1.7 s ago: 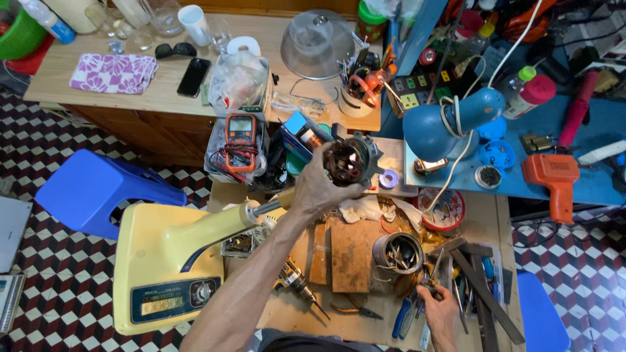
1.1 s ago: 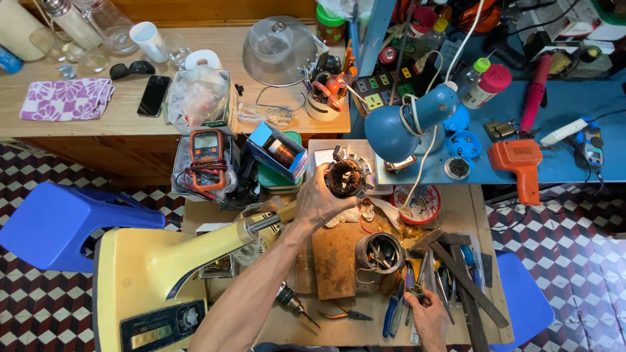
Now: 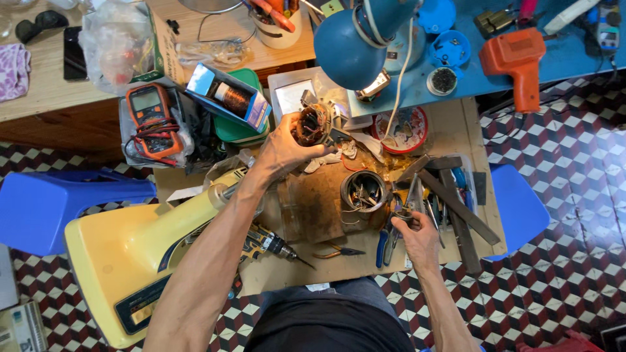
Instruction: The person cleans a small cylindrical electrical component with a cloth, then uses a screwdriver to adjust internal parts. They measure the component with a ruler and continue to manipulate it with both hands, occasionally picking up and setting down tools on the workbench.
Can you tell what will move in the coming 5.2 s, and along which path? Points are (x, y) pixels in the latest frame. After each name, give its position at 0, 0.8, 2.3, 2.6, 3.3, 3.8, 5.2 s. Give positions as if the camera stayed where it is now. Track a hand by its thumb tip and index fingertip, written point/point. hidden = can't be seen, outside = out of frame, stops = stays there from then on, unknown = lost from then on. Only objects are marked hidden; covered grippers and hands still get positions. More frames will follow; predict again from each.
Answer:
yellow table fan body with open motor: (176, 227) (145, 217) (189, 229) (193, 232) (161, 219) (149, 211) (168, 219)
cylindrical motor rotor with steel shaft: (406, 216) (393, 214) (405, 222) (397, 221) (388, 202) (388, 202) (404, 222)
left hand: (333, 149)/(301, 109) (325, 140)/(290, 92) (295, 200)/(296, 163) (296, 203)/(300, 170) (260, 179)/(266, 143) (254, 156)/(240, 118) (245, 181)/(219, 156)
right hand: (389, 211)/(407, 204) (375, 211)/(394, 204) (386, 216)/(402, 210) (381, 213)/(396, 208) (371, 197)/(388, 194) (369, 194)/(389, 190) (397, 231)/(401, 215)

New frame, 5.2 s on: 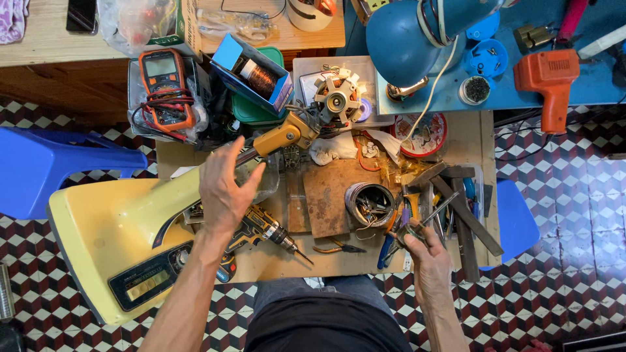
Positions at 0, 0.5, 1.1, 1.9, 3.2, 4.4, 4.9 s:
cylindrical motor rotor with steel shaft: (415, 229) (412, 268) (456, 292) (370, 244) (320, 244) (307, 257) (301, 252)
tin can of small metal parts: (370, 205) (370, 205) (370, 205) (370, 205) (360, 196) (443, 131) (441, 131)
hammer with slim wooden handle: (463, 210) (463, 210) (463, 210) (441, 192) (490, 167) stops
left hand: (262, 168)/(240, 139) (330, 254)/(327, 231) (418, 256)/(425, 246) (383, 248)/(366, 232) (333, 244)/(318, 239) (320, 257)/(308, 249) (319, 249)/(308, 238)
right hand: (408, 237)/(412, 221) (397, 268)/(414, 260) (442, 289)/(457, 285) (455, 220)/(470, 202) (346, 219)/(373, 167) (418, 134)/(475, 113) (417, 136)/(480, 115)

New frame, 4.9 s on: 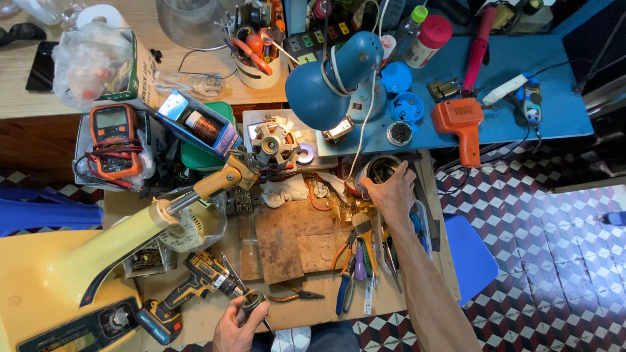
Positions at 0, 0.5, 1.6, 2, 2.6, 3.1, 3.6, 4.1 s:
cylindrical motor rotor with steel shaft: (251, 301) (234, 297) (244, 303) (244, 298) (285, 253) (331, 270) (324, 234) (324, 235)
hammer with long dark handle: (415, 256) (415, 256) (415, 251) (405, 269) (318, 260) (306, 244) stops
flat brown wooden block: (278, 246) (278, 242) (311, 225) stops
left hand: (269, 296)/(260, 286) (245, 301)/(237, 293) (255, 309)/(246, 295) (256, 306)/(246, 293) (295, 268)/(286, 243) (316, 286)/(315, 251) (306, 243)/(301, 223) (307, 243)/(301, 223)
right hand: (359, 178)/(410, 158) (260, 268)/(300, 225) (407, 257)/(431, 255) (395, 295)/(415, 294) (325, 285)/(335, 266) (318, 269)/(336, 258) (311, 236)/(329, 222) (314, 237)/(328, 223)

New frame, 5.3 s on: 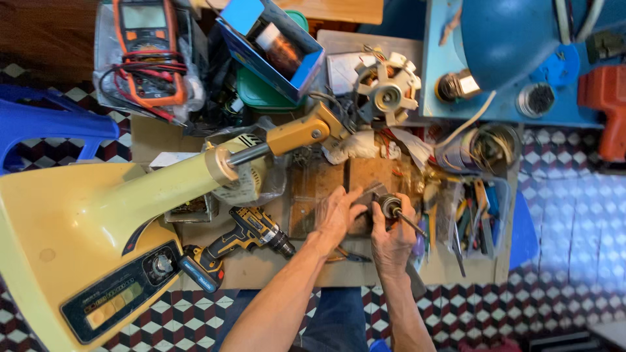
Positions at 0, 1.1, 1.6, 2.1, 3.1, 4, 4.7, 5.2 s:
cylindrical motor rotor with steel shaft: (390, 206) (415, 189) (410, 179) (419, 177) (425, 175) (422, 177) stops
hammer with long dark handle: (373, 203) (411, 223) stops
left hand: (369, 208)/(364, 187) (360, 206)/(349, 175) (393, 193)/(388, 165) (413, 183)/(411, 166) (417, 181)/(413, 166) (413, 185)/(411, 171) (407, 188)/(405, 176) (406, 186)/(408, 179)
right hand: (378, 194)/(400, 184) (422, 193)/(400, 184) (428, 180)/(409, 178) (439, 176)/(419, 175) (446, 173)/(426, 174) (436, 175)/(420, 180) (425, 180)/(424, 179) (424, 185)/(420, 179)

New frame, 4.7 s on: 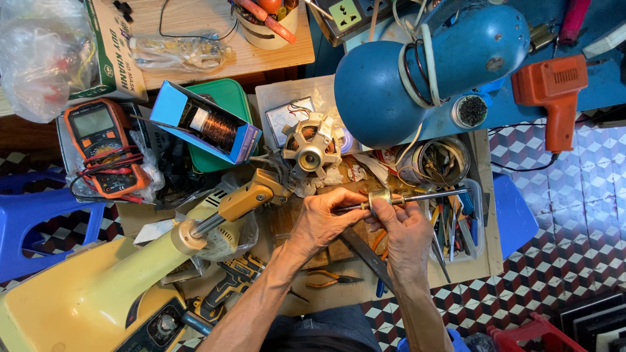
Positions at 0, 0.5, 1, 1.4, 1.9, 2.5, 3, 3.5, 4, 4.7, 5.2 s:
cylindrical motor rotor with steel shaft: (379, 202) (377, 204) (376, 207) (375, 213) (383, 207) (380, 202) (378, 204) (374, 203) (361, 209) (352, 204) (353, 210)
left hand: (364, 214)/(362, 201) (360, 214)/(363, 206) (363, 223)/(362, 210) (361, 224)/(368, 231) (375, 219)/(372, 209) (368, 212)/(366, 198) (361, 211)/(360, 200) (356, 212)/(353, 202) (346, 226)/(342, 194) (353, 221)/(349, 189) (353, 225)/(353, 192)
right hand: (379, 203)/(381, 200) (379, 207)/(380, 199) (379, 210)/(380, 198) (379, 221)/(378, 204) (406, 204)/(390, 204) (402, 197)/(390, 198) (395, 198)/(379, 202) (387, 199)/(375, 202) (361, 211)/(365, 199) (363, 216)/(371, 199) (372, 219)/(372, 203)

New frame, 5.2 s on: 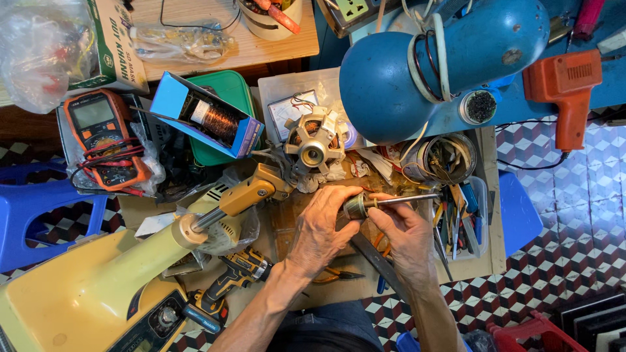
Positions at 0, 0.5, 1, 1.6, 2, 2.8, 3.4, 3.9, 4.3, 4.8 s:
cylindrical motor rotor with steel shaft: (356, 206) (354, 209) (360, 220) (357, 215) (354, 215) (356, 220) (356, 222) (355, 217) (352, 212) (350, 213)
left hand: (356, 222)/(357, 189) (361, 226)/(356, 192) (366, 240)/(366, 207) (362, 231)/(352, 199) (363, 230)/(350, 199) (354, 224)/(364, 223) (365, 240)/(358, 206) (360, 235)/(357, 203) (356, 229)/(350, 196) (351, 229)/(349, 195)
right hand: (375, 216)/(375, 199) (375, 216)/(371, 200) (376, 223)/(372, 211) (373, 217)/(372, 201) (375, 216)/(368, 202) (372, 213)/(361, 202) (375, 223)/(373, 216) (372, 222)/(370, 215) (374, 219)/(373, 209) (373, 219)/(369, 208)

